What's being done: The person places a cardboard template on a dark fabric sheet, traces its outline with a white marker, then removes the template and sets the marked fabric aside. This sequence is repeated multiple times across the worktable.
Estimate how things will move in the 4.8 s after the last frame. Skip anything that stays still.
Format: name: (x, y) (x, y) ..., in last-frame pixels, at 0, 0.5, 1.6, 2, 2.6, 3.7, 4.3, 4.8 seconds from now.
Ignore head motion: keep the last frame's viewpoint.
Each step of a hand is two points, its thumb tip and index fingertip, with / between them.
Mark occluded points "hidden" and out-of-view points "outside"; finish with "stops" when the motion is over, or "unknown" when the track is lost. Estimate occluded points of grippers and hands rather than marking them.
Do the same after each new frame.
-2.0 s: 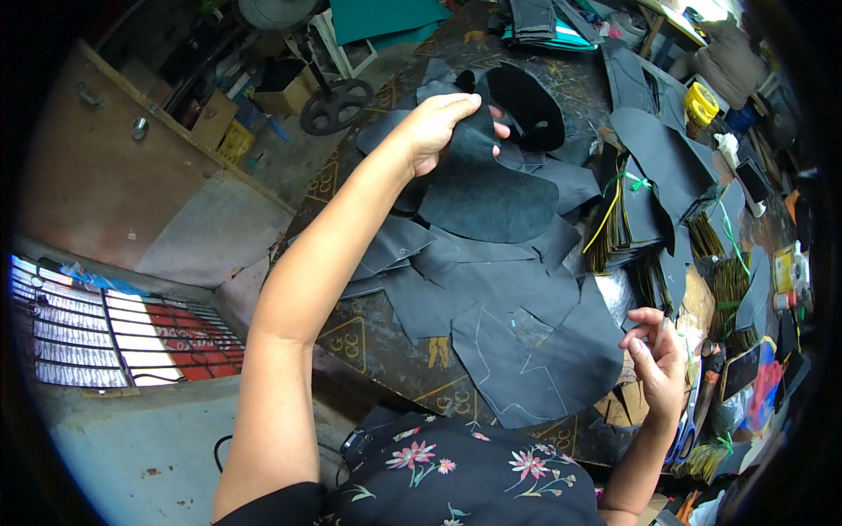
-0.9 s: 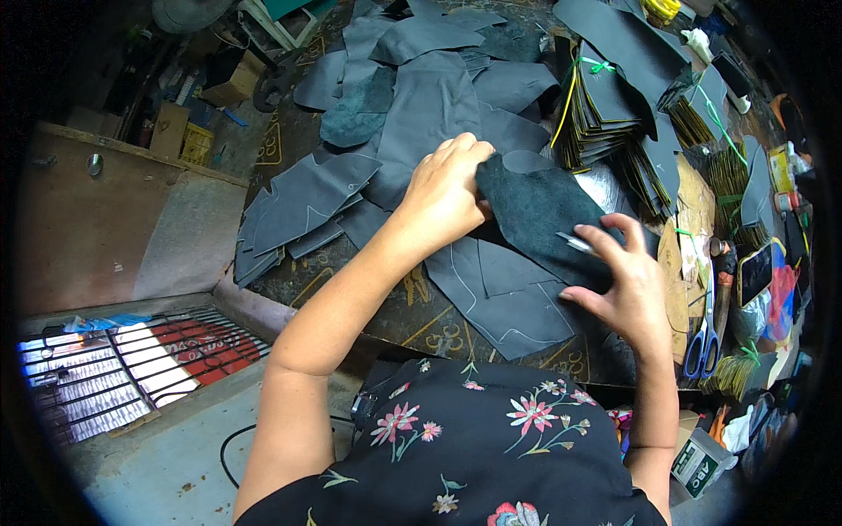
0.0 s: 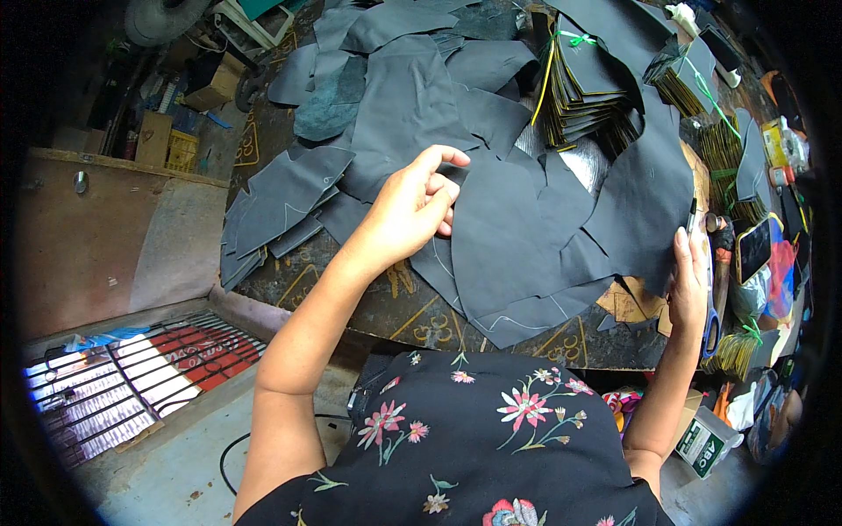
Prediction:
marking pen with black cap: (692, 218) (694, 229) (771, 83) (751, 94) (702, 120) (479, 176) (599, 183) (603, 133)
curved dark leather piece: (566, 243) (574, 235) (629, 11) (617, 31) stops
wide dark leather scrap: (408, 105) (408, 105) (408, 105) (408, 105) (365, 56) (347, 47) stops
long dark leather strip: hidden hidden hidden hidden (497, 68) (517, 66) outside outside
left hand: (455, 192)/(463, 167) (461, 213)/(466, 160) outside (360, 69)/(349, 75) (345, 35)/(331, 36) (514, 81)/(501, 53) outside unknown
right hand: (676, 232)/(666, 225) (665, 246)/(666, 218) (750, 70)/(749, 57) (736, 117)/(739, 104) (700, 135)/(694, 108) (485, 200)/(484, 159) (566, 210)/(562, 179) (570, 161)/(559, 140)

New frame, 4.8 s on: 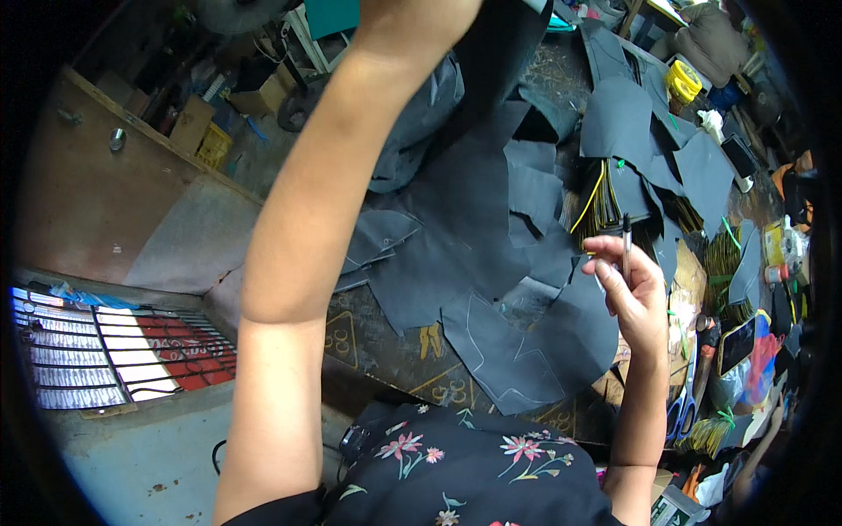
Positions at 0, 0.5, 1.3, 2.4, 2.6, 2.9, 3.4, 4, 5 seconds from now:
marking pen with black cap: (626, 247) (669, 274) (617, 396) (609, 399) (737, 410) (735, 395) (732, 417) (727, 299) (706, 274)
long dark leather strip: (497, 66) (524, 173) (537, 294) (547, 308) (611, 353) (636, 346) (600, 343) (609, 370) (609, 370)
right hand: (595, 267)/(589, 247) (663, 301)/(632, 286) (594, 409)/(585, 402) (611, 405)/(611, 387) (714, 416)/(712, 406) (726, 410)/(726, 401) (714, 431)/(711, 426) (713, 316)/(713, 315) (685, 290)/(703, 283)

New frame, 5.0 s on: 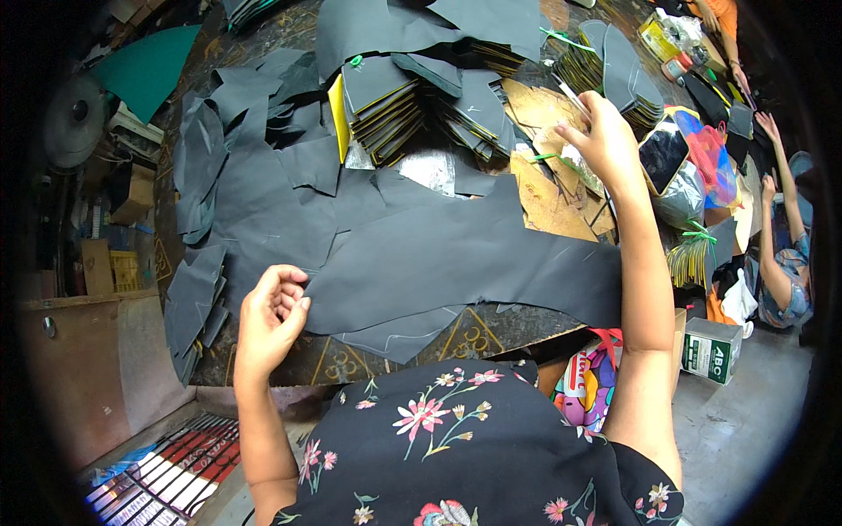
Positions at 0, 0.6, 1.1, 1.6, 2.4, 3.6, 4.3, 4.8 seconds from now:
marking pen with black cap: (574, 100) (543, 160) (697, 119) (634, 123) (631, 143) (480, 199) hidden hidden
long dark leather strip: (460, 256) (460, 256) (460, 256) (460, 256) (450, 281) (356, 316) (507, 237) (397, 250)
winged brown cardboard template: (546, 191) (544, 187) (645, 140) (564, 158) (581, 180) (456, 259) (628, 243) (513, 235)
left hand: (308, 303)/(304, 279) (292, 303)/(292, 279) (270, 320)/(272, 295) (262, 313)/(263, 285) (268, 309)/(267, 282) (274, 342)/(277, 330) (385, 258)/(382, 248) (341, 247)/(337, 228)
right hand: (558, 129)/(578, 111) (539, 196)/(556, 169) (672, 116)/(686, 88) (611, 146)/(623, 127) (607, 167)/(618, 171) (481, 234)/(484, 201) (666, 212)/(664, 183) (565, 189)/(563, 177)

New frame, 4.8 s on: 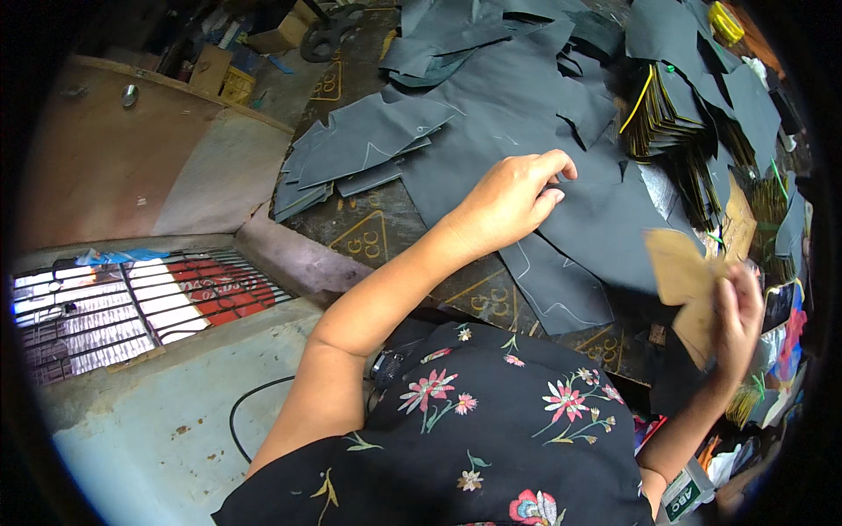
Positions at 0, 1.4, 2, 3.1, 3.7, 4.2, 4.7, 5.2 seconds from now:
marking pen with black cap: hidden (669, 261) (674, 258) (694, 261) (674, 226) (634, 212) (624, 214) (709, 229)
long dark leather strip: (618, 237) (607, 267) stops
dark leather piece with white outline: (559, 283) (524, 255) (448, 116) (533, 229) (527, 239) (523, 239) (523, 239) (492, 218)
winged brown cardboard template: (691, 289) (644, 245) stops
left hand: (557, 195)/(565, 176) (502, 228)/(529, 203) (355, 95)/(353, 21) (561, 148)/(579, 129) (540, 198)/(565, 158) (526, 174)/(560, 157) (525, 172)/(561, 157) (494, 153)/(524, 137)
right hand: (723, 281)/(725, 270) (638, 259)/(644, 252) (643, 255)/(648, 249) (665, 246)/(672, 233) (626, 215)/(633, 203) (583, 208)/(593, 210) (582, 211)/(594, 215) (680, 212)/(669, 219)

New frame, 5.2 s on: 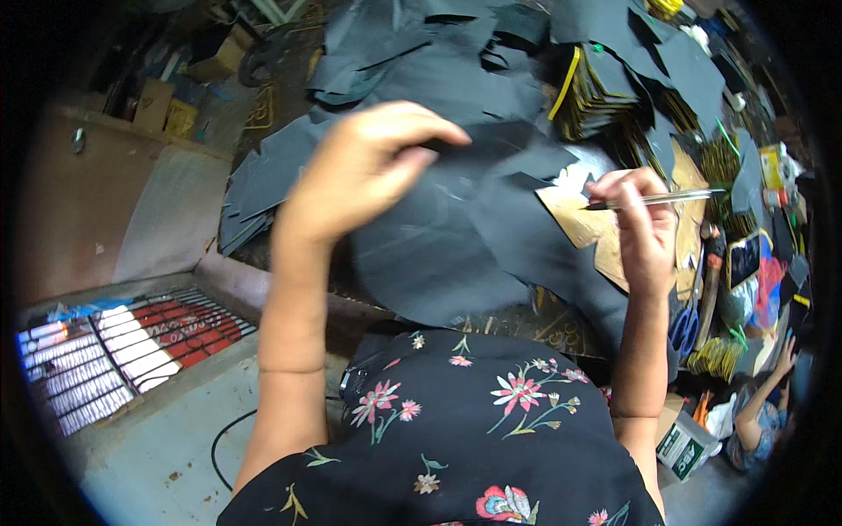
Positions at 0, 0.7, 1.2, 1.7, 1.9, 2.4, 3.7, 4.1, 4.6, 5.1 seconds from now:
marking pen with black cap: (655, 199) (644, 254) (704, 283) (677, 273) (679, 258) (582, 210) (578, 210) (576, 212) (682, 201) (475, 195)
dark leather piece with white outline: (428, 224) (311, 196) stops
winged brown cardboard template: (599, 230) (601, 233) (712, 216) (665, 200) (646, 195) (518, 227) (509, 221) stops
left hand: (421, 159)/(450, 139) (445, 208)/(443, 171) (524, 268)/(542, 215) (496, 266)/(497, 188) (434, 223)/(426, 188) (422, 217)/(422, 185) (528, 322)/(552, 254) (528, 322)/(550, 256) (528, 328)/(550, 256) (535, 329)/(545, 261)
right hand: (621, 188)/(611, 196) (610, 280)/(639, 256) (684, 271)/(684, 261) (653, 270)/(650, 255) (649, 260)/(645, 242) (572, 241)/(575, 228) (566, 243)/(578, 229) (564, 244)/(579, 230) (660, 189)/(638, 189) (444, 214)/(450, 204)

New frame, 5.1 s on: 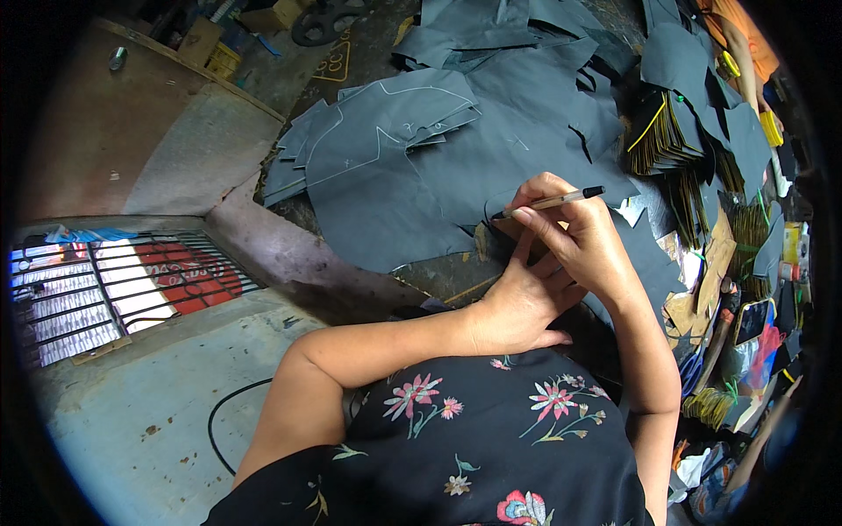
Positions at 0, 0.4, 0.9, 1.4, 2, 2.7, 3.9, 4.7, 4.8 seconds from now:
marking pen with black cap: (550, 203) (578, 202) (595, 206) (612, 200) (632, 210) (642, 221) (659, 289) (614, 259) (608, 265)
left hand: (563, 343)/(587, 280) (565, 342)/(586, 282) (565, 340)/(588, 281) (564, 340)/(590, 280) (562, 339)/(591, 279) (564, 326)/(594, 272) (580, 266)/(584, 251) (611, 220)/(593, 221) (613, 216)/(593, 220)
right hand: (517, 213)/(522, 205) (546, 207)/(553, 198) (568, 207)/(572, 201) (586, 198)/(587, 195) (606, 205)/(608, 203) (615, 217)/(622, 214) (631, 287)/(638, 285) (579, 255)/(587, 247) (577, 260)/(585, 254)

